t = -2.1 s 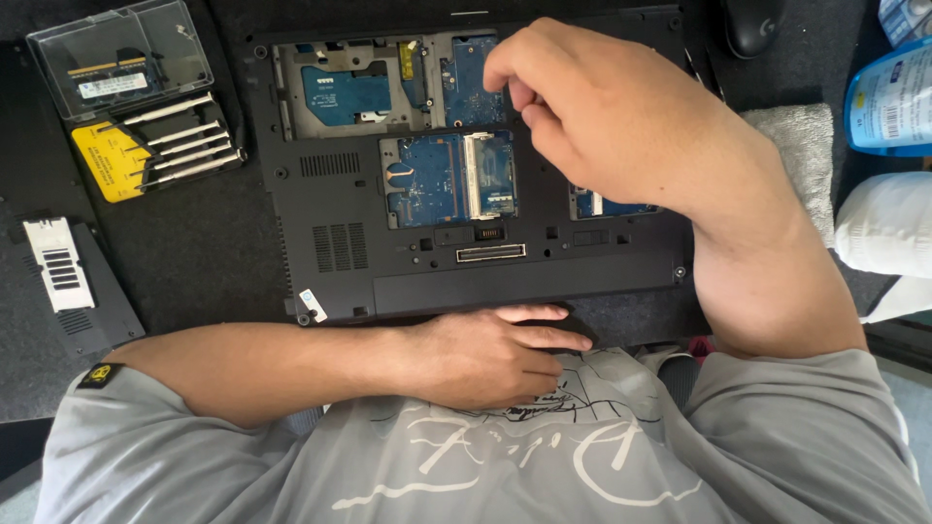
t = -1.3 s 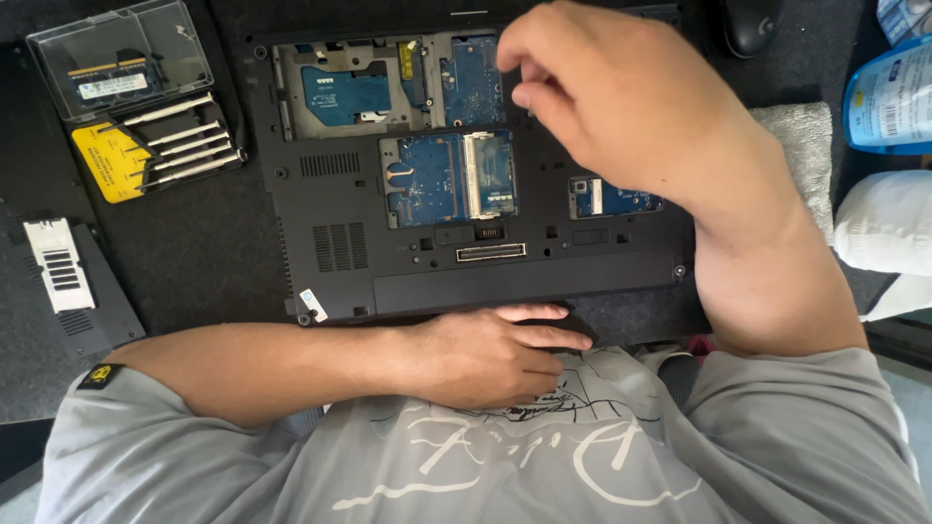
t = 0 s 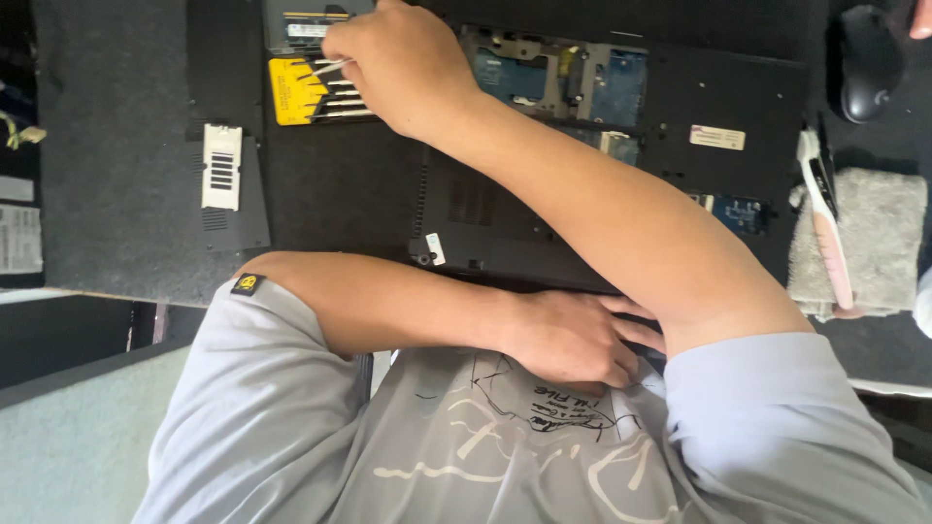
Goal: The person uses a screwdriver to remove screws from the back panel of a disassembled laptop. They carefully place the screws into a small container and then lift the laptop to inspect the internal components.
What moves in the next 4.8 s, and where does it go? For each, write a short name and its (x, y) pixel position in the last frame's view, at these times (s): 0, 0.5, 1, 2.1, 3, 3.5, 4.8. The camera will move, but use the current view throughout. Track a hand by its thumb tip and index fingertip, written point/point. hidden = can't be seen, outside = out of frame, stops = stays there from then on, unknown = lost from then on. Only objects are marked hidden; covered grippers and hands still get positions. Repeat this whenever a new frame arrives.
small silver precision screwdriver: (329, 67) (356, 69) stops
black tweezers: (826, 172) (826, 172) (826, 172) (843, 37) (762, 86) (745, 100) (760, 80)
left hand: (604, 378)/(605, 379) (601, 384)/(609, 383) (618, 377)/(618, 379) (609, 383)/(624, 387) (618, 373)/(607, 373) stops
right hand: (361, 53)/(367, 78) (374, 51)/(367, 56) (897, 56)/(920, 46) (829, 51)/(851, 34) (772, 72)/(762, 74) (740, 97)/(736, 91) (730, 76)/(746, 81)

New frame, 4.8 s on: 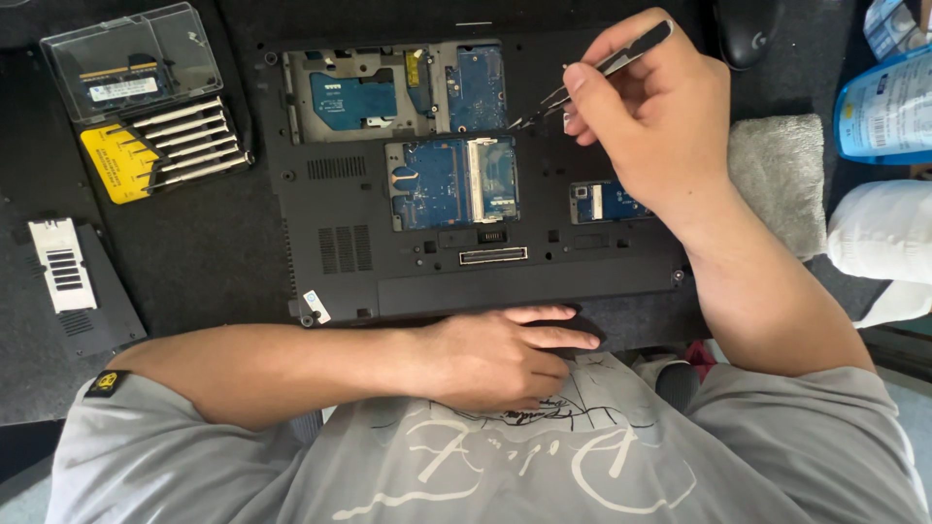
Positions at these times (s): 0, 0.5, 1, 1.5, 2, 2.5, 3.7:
black tweezers: (590, 77) (599, 68) (602, 66) (537, 40) (194, 33) hidden (778, 206)
left hand: (537, 404)/(537, 391) (541, 402)/(534, 392) (543, 401)/(536, 391) (542, 394)/(542, 395) (543, 393)/(542, 389) (536, 400)/(551, 392) (549, 401)/(562, 390)
right hand: (572, 67)/(588, 70) (589, 54)/(590, 58) (596, 48)/(597, 47) outside/(546, 9) outside/(214, 30) unknown

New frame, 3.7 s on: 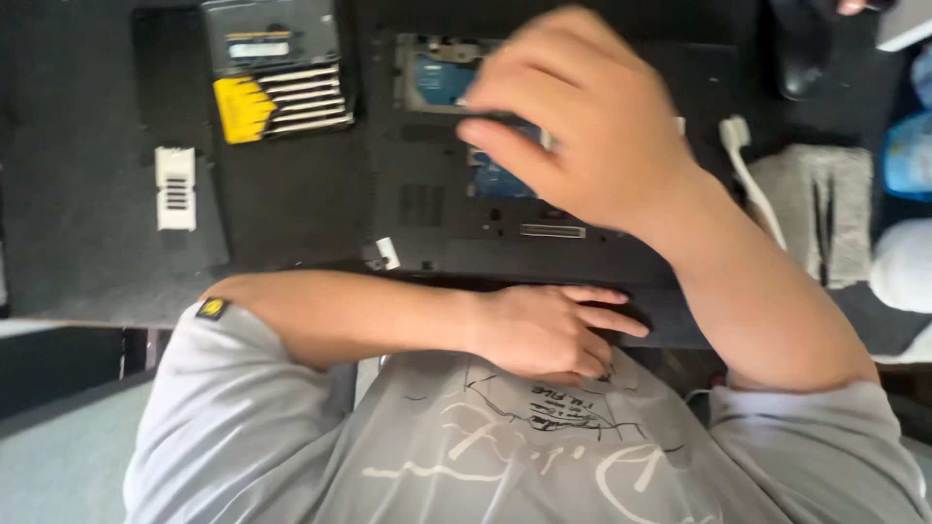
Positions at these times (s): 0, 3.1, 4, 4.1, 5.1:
silver precision screwdriver: (297, 74) (876, 115) (764, 313) (768, 313) hidden
left hand: (582, 378)/(593, 371) (474, 34)/(484, 2) (301, 231)/(328, 202) (304, 229)/(331, 200) (449, 289)/(373, 257)
right hand: (463, 123)/(475, 110) (869, 62)/(825, 105) (768, 235)/(751, 274) (763, 236)/(748, 272) (881, 72)/(846, 103)

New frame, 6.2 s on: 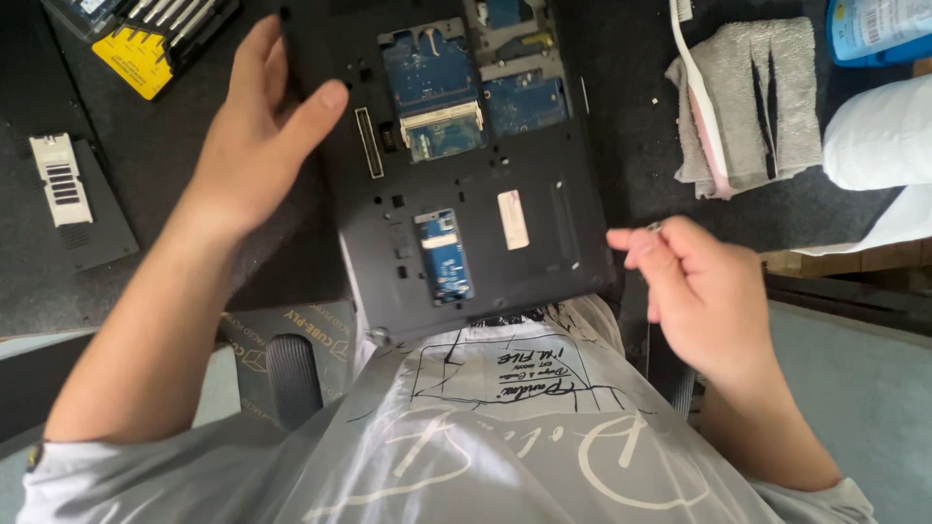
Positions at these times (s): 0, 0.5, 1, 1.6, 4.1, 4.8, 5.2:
black laptop: (451, 153) (499, 149) (489, 150) (483, 138) (443, 153) (451, 147) (449, 161)
silver precision screwdriver: hidden hidden hidden hidden (781, 41) (768, 80) (736, 68)
screwdriver case with yellow card and clear lid: (153, 32) (153, 32) (153, 32) (153, 32) hidden (298, 154) (298, 154)
right hand: (642, 239)/(633, 273) (496, 291)/(479, 328) (523, 293)/(504, 297) (677, 194)/(724, 150) (815, 16)/(753, 38) (758, 53)/(722, 88) (718, 46)/(698, 91)

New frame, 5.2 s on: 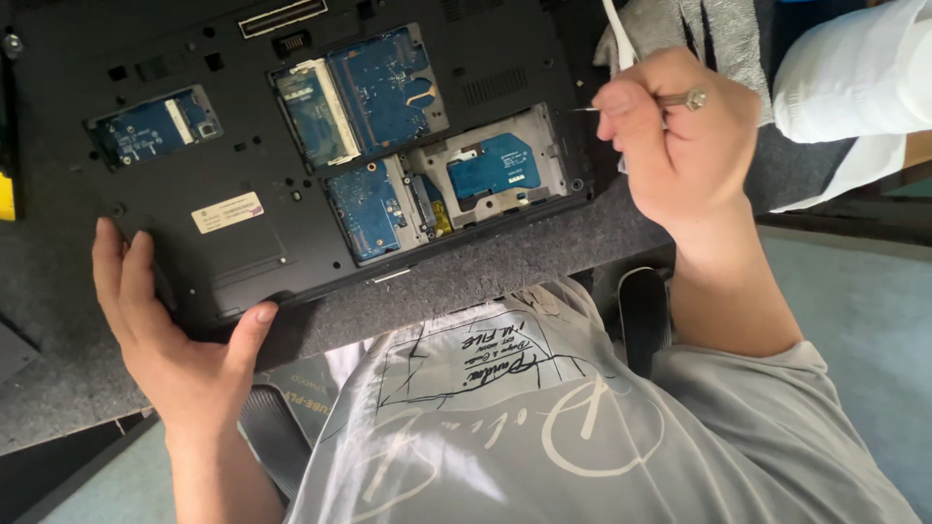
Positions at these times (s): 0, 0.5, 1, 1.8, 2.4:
silver precision screwdriver: (648, 103) (635, 90) (628, 78) (624, 89) (610, 96)
right hand: (630, 76)/(610, 119) (583, 78)/(604, 114) (576, 89)/(601, 95) (604, 97)/(636, 99) (596, 106)/(592, 87)

